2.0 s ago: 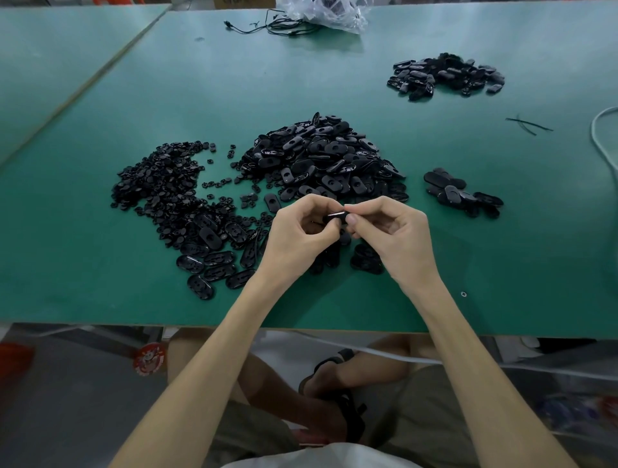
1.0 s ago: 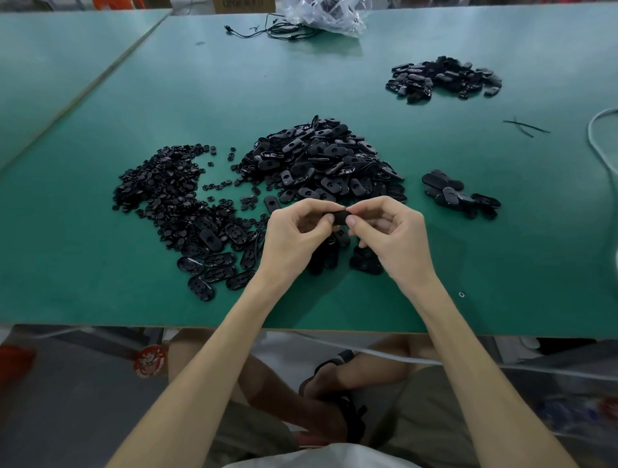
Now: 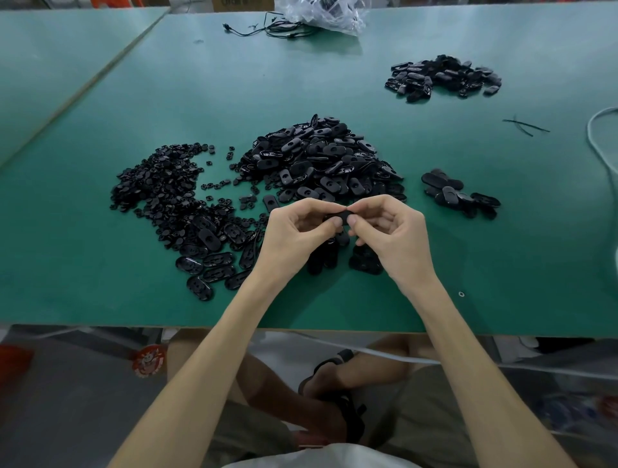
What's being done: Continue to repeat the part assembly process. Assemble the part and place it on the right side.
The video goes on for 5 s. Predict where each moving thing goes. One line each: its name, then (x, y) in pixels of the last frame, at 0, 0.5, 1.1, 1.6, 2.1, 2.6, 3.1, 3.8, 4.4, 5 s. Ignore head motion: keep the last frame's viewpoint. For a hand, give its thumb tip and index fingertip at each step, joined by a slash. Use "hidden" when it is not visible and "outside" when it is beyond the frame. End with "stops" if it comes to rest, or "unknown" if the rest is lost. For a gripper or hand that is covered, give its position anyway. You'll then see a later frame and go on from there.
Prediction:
black oval plastic shell: (342, 216) (342, 217) (340, 219) (340, 216) (390, 194) (408, 200) (427, 207) stops
tiny black plastic insert: hidden hidden hidden hidden hidden hidden hidden (253, 202) (330, 209) (330, 212)
left hand: (339, 222)/(342, 209) (338, 223)/(341, 208) (337, 224)/(340, 213) (334, 221)/(337, 209) (319, 213)/(329, 199) (302, 209)/(317, 199) (250, 207)/(254, 192) (248, 202)/(256, 195) (325, 213)/(326, 197) (326, 216)/(326, 210)
right hand: (349, 220)/(351, 213) (348, 221)/(351, 212) (348, 223)/(350, 215) (350, 221)/(351, 205) (402, 207)/(398, 186) (415, 211)/(453, 187) (366, 215)/(364, 197) (360, 216)/(354, 214) (364, 208)/(357, 202) (364, 211)/(357, 207)

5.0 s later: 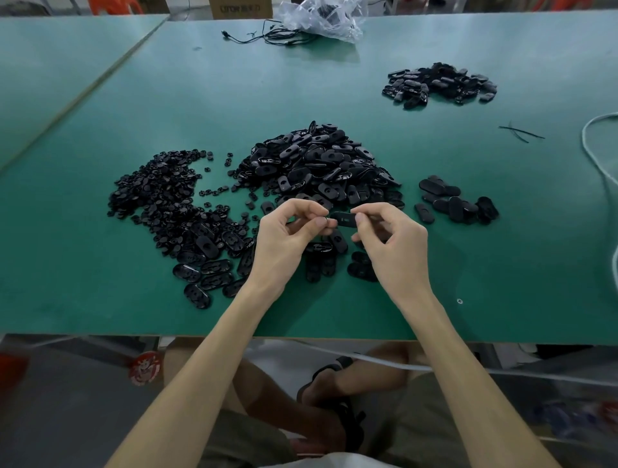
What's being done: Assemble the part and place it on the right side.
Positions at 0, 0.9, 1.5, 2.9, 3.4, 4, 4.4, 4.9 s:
left hand: (323, 222)/(323, 216) (331, 223)/(329, 211) (327, 221)/(325, 216) (339, 233)/(330, 207) (340, 230)/(332, 215) (341, 232)/(335, 221) (335, 232)/(340, 227) (334, 232)/(344, 227)
right hand: (361, 217)/(354, 213) (356, 219)/(353, 214) (341, 232)/(343, 218) (349, 231)/(343, 217) (348, 226)/(347, 215) (350, 226)/(345, 217) (354, 226)/(341, 219) (348, 230)/(343, 221)

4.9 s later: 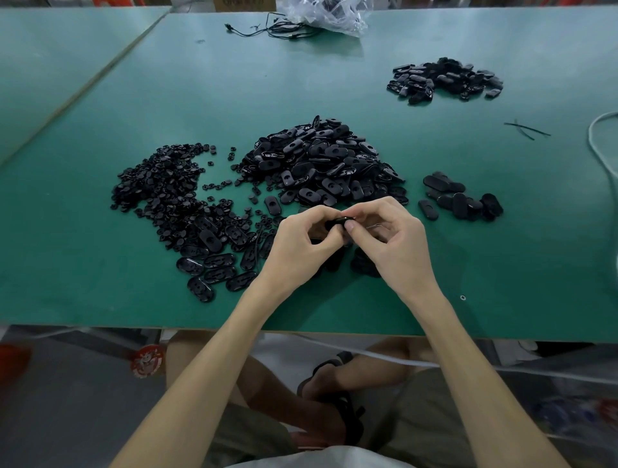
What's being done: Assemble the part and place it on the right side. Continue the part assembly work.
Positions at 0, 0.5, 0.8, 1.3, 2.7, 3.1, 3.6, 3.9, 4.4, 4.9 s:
black oval plastic shell: (337, 223) (336, 224) (335, 224) (343, 219) (416, 205) stops
black oval plastic shell: hidden hidden hidden hidden (365, 211) (365, 211) (363, 219) (371, 213) (387, 200) (376, 200)
left hand: (337, 228)/(347, 223) (336, 229)/(344, 227) (335, 229)/(343, 226) (337, 224)/(346, 215) (312, 214)/(323, 206) (296, 209)/(307, 198) (295, 215)/(309, 204) (294, 217)/(310, 209) (250, 201)/(253, 193) (246, 203)/(244, 207)
right hand: (351, 226)/(346, 217) (347, 228)/(344, 217) (346, 228)/(345, 217) (353, 221)/(352, 210) (425, 213)/(445, 191) (361, 220)/(365, 201) (368, 224)/(362, 204) (371, 224)/(364, 202) (388, 206)/(387, 194) (377, 208)/(379, 193)

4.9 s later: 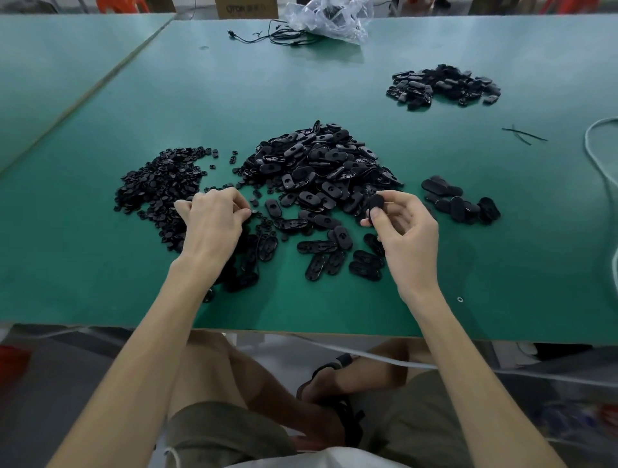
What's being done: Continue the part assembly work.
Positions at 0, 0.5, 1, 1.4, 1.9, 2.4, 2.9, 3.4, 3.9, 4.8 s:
black oval plastic shell: (375, 204) (366, 208) (359, 209) (352, 207) (348, 208) (347, 210) (344, 212) (344, 214) (341, 215) (332, 209)
tiny black plastic insert: (251, 212) (293, 196) (327, 203) (333, 203) (333, 208) (335, 206) hidden hidden hidden hidden
left hand: (247, 206)/(245, 210) (290, 201)/(294, 200) (322, 206)/(325, 202) (328, 208)/(328, 204) (325, 211)/(328, 210) (330, 209)/(330, 210) (336, 217)/(334, 216) (335, 216)/(332, 217) (334, 221)/(328, 217) (333, 216)/(329, 204)
right hand: (376, 211)/(378, 197) (365, 218)/(369, 199) (362, 220)/(360, 199) (357, 221)/(356, 201) (353, 225)/(355, 205) (351, 226)/(352, 207) (348, 227)/(349, 209) (347, 229)/(349, 210) (345, 232)/(346, 214) (351, 225)/(345, 209)

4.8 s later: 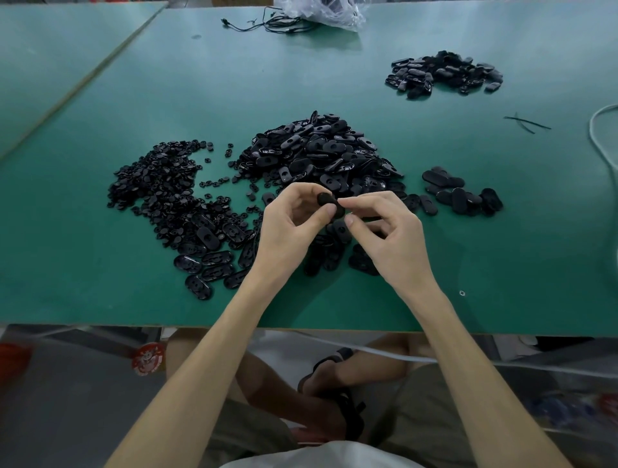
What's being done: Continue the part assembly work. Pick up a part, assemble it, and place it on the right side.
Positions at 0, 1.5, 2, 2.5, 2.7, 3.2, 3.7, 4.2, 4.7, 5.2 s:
black oval plastic shell: (330, 204) (333, 217) (338, 215) (339, 215) (341, 215) (353, 203) (445, 192) (446, 197) (448, 203) (448, 203)
left hand: (331, 210)/(326, 199) (327, 223)/(343, 209) (336, 220)/(342, 203) (336, 222)/(340, 207) (339, 221)/(343, 203) (324, 211)/(332, 196) (317, 212)/(330, 203) (315, 210)/(329, 206) (312, 210)/(327, 207) (275, 197)/(290, 187)
right hand: (350, 219)/(343, 203) (344, 221)/(348, 220) (348, 215)/(353, 213) (348, 215)/(353, 217) (347, 218)/(351, 209) (367, 206)/(358, 192) (418, 205)/(458, 188) (420, 202)/(448, 177) (379, 212)/(379, 205) (378, 214)/(382, 199)

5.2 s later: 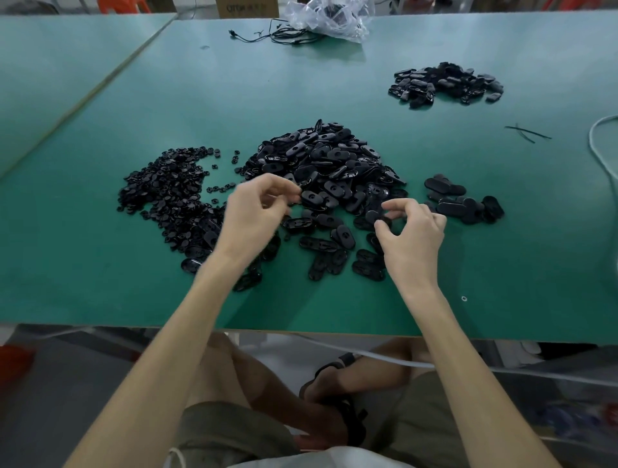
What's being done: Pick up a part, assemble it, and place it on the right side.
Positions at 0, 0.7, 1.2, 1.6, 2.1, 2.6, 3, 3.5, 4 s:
black oval plastic shell: (378, 218) (385, 202) (379, 202) (365, 209) (356, 212) (355, 215) (363, 208) (363, 210) (354, 216)
tiny black plastic insert: hidden (257, 213) (311, 198) (339, 212) (343, 217) hidden hidden hidden hidden
left hand: (282, 201)/(296, 192) (251, 213)/(251, 211) (305, 201)/(306, 197) (335, 218)/(334, 203) (339, 224)/(339, 208) (345, 227)/(343, 211) (346, 225)/(344, 208) (346, 223)/(342, 209) (348, 225)/(337, 209)
right hand: (382, 219)/(386, 204) (386, 212)/(391, 196) (379, 211)/(386, 197) (366, 218)/(371, 196) (359, 226)/(360, 204) (356, 224)/(357, 218) (370, 212)/(373, 203) (371, 214)/(371, 200) (356, 224)/(356, 210)

